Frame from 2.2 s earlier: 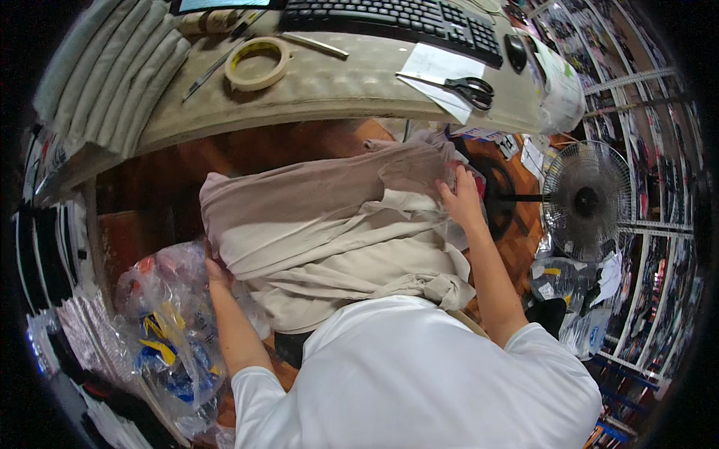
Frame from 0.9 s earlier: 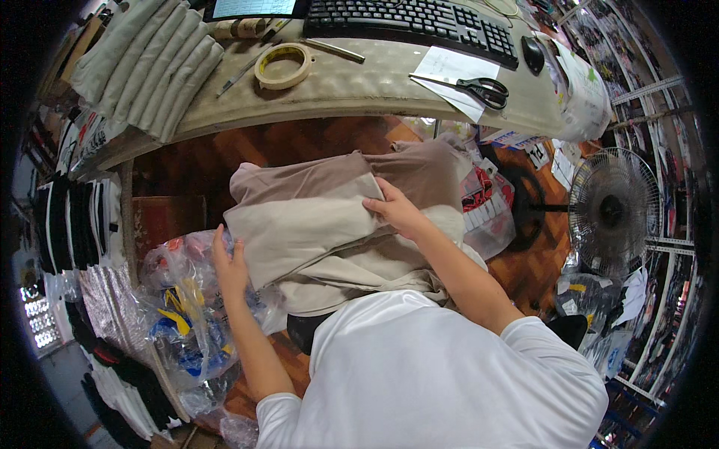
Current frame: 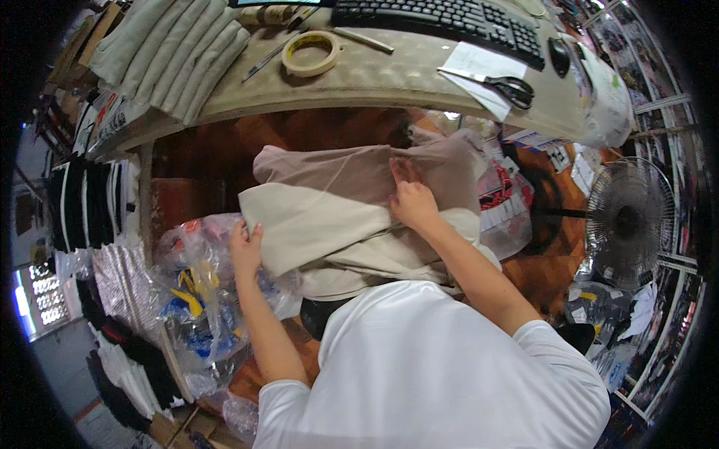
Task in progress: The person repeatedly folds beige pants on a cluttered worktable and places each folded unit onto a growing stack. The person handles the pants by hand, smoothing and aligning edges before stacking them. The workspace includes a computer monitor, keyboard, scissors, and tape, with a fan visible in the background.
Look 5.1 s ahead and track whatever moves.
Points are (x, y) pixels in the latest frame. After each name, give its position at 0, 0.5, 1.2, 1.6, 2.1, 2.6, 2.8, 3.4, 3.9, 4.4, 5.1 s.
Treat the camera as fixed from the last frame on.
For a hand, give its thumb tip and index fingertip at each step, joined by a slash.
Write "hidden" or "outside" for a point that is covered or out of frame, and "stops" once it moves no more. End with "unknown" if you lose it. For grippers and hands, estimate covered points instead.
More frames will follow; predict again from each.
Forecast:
beige T-shirt: (317, 216) (304, 222) (298, 230) (304, 232) (338, 196) (313, 181) (188, 44) (141, 3) (143, 15) outside outside
beige T-shirt: (438, 185) (438, 185) (438, 185) (438, 185) (438, 185) (438, 185) (438, 185) (438, 185) (438, 185) (384, 203) (391, 212)
left hand: (259, 224)/(251, 220) (265, 237)/(263, 224) (264, 262)/(250, 235) (277, 243)/(267, 237) (401, 250)/(404, 193) (293, 224)/(239, 194) (130, 106)/(91, 69) unknown
right hand: (392, 196)/(395, 161) (337, 211)/(334, 185) (317, 208)/(301, 209) (332, 223)/(330, 198) (395, 170)/(358, 164) (395, 137)/(350, 136) (474, 96)/(404, 73) (529, 189)/(498, 169) (505, 194)/(478, 179) (452, 272)/(453, 266) (510, 236)/(511, 219)

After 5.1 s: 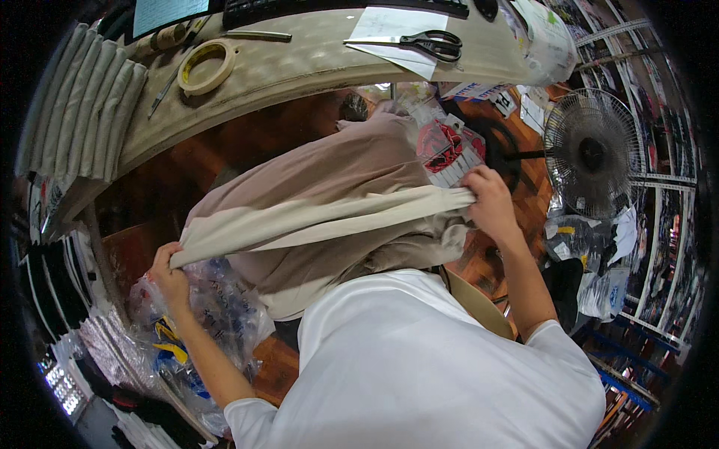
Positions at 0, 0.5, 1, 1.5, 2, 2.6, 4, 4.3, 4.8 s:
beige T-shirt: (326, 213) (333, 257) (334, 217) (294, 156) (328, 225) (330, 232) (333, 213) (333, 213) (324, 211)
left hand: (176, 263)/(178, 250) (158, 344)/(160, 337) (216, 292)/(225, 282) (85, 303)/(87, 290) (201, 321)/(194, 314) (192, 337)/(185, 331) (399, 205)/(391, 186) (382, 207)/(383, 201) (197, 221)/(199, 209)
right hand: (468, 201)/(465, 183) (514, 234)/(501, 205) (443, 196)/(442, 193) (544, 111)/(550, 99) (482, 176)/(487, 166) (495, 186)/(502, 179) (439, 189)/(441, 179) (455, 208)/(450, 200) (388, 117)/(390, 118)

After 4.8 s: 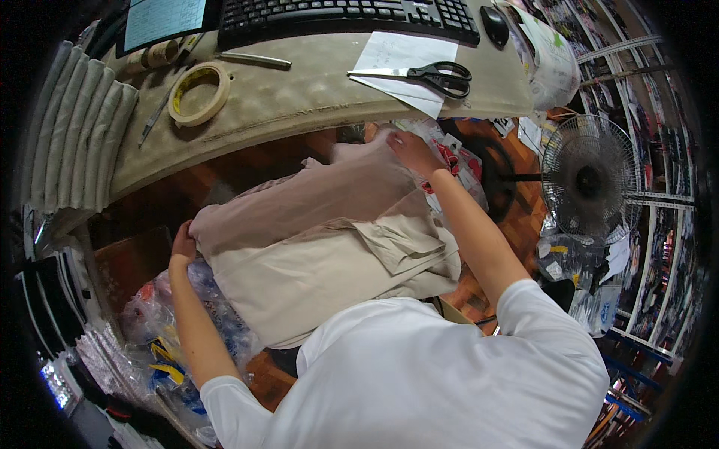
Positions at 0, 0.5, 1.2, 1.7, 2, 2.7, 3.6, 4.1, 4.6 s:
beige T-shirt: (320, 236) (308, 234) (326, 252) (312, 236) (312, 232) (272, 265) (288, 260) (266, 283) (264, 270)
left hand: (192, 239)/(194, 227) (146, 262)/(142, 257) (198, 285)/(209, 275) (160, 280)/(154, 273) (210, 280)/(220, 271) (161, 318)/(151, 313) (228, 290)/(205, 278) (211, 309)/(202, 306) (235, 308)/(218, 281)
right hand: (388, 144)/(391, 144) (407, 132)/(413, 132) (431, 175)/(431, 174) (440, 137)/(444, 134) (406, 171)/(413, 159) (362, 205)/(360, 181) (349, 214)/(349, 199) (305, 244)/(292, 215) (268, 245)/(258, 239)

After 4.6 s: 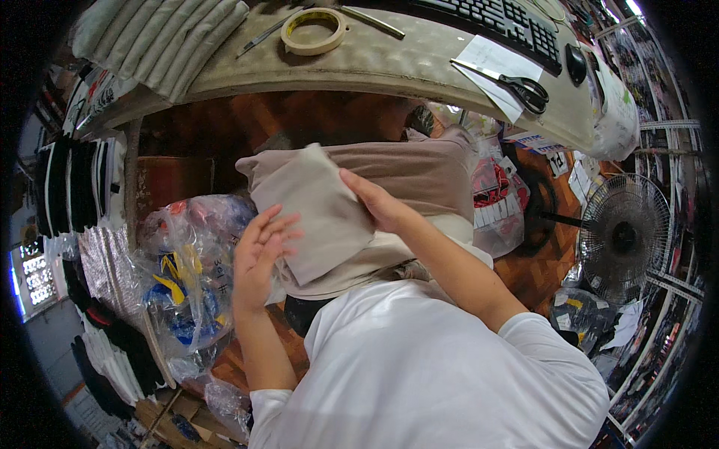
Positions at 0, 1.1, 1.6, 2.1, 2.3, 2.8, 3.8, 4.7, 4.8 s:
beige T-shirt: (315, 213) (353, 209) (171, 45) outside hidden outside stops
beige T-shirt: (404, 191) (404, 191) (404, 191) (404, 191) (359, 202) (375, 204) (382, 215) stops
left hand: (279, 235)/(267, 207) (331, 245)/(275, 215) (136, 110)/(96, 78) unknown
right hand: (329, 188)/(316, 184) (409, 170)/(359, 155) (440, 125)/(377, 111) (461, 200)/(439, 195) (427, 247)/(426, 234) (427, 264)/(427, 254) (427, 265)/(428, 259) (437, 265)/(432, 249) (443, 264)/(438, 248)

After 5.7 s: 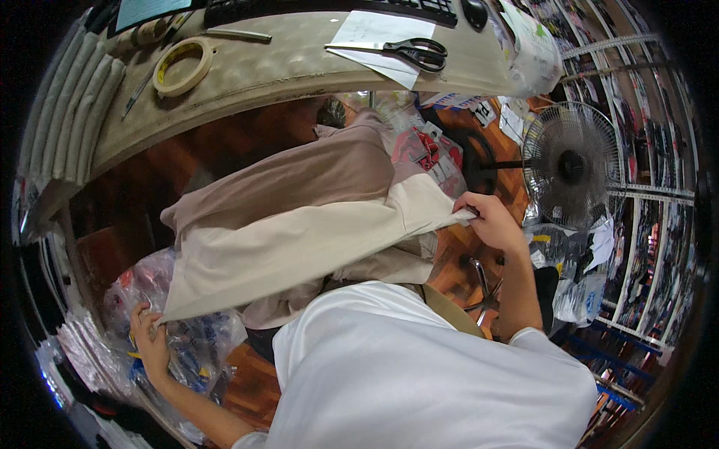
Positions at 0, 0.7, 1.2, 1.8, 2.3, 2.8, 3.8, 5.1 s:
beige T-shirt: (309, 230) (307, 206) (303, 197) (300, 235) (294, 227) (310, 216) (298, 215) (301, 232)
left hand: (162, 324)/(158, 316) (167, 259)/(168, 251) (89, 292)/(88, 286) (162, 333)/(152, 329) (172, 313)/(159, 308) (270, 241)/(268, 224) (184, 202)/(190, 184) (166, 270)/(174, 255)
right hand: (471, 219)/(459, 209) (424, 214)/(421, 214) (498, 145)/(506, 131) (461, 205)/(466, 205) (340, 149)/(328, 133) (426, 226)/(426, 212) (366, 111)/(372, 108) (424, 149)/(426, 148)

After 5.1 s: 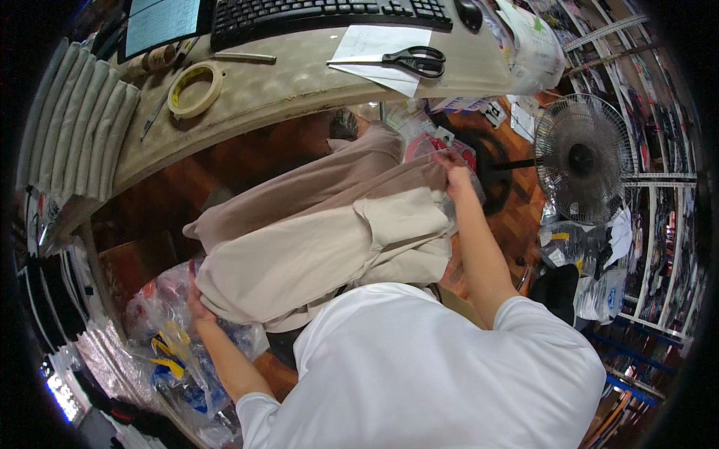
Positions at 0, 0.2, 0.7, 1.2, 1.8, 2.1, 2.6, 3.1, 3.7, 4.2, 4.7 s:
beige T-shirt: (320, 241) (315, 233) (305, 213) (301, 222) (264, 250) (242, 280) (284, 228) (296, 232) (215, 284) (229, 256) (250, 244)
left hand: (189, 280)/(196, 266) (170, 277)/(168, 270) (194, 257)/(196, 255) (222, 270)/(230, 268) (143, 337)/(136, 331) (137, 388)/(131, 381) (248, 288)/(239, 253) (237, 260)/(232, 265) (165, 327)/(151, 312) (216, 271)/(192, 245) (234, 243)/(214, 240)
right hand: (436, 155)/(438, 153) (446, 137)/(450, 136) (385, 138)/(391, 122) (398, 154)/(401, 143) (392, 180)/(379, 171) (348, 242)/(339, 233) (328, 181)/(324, 176) (360, 195)/(362, 164) (232, 270)/(203, 251) (250, 218)/(238, 224) (281, 217)/(280, 195)

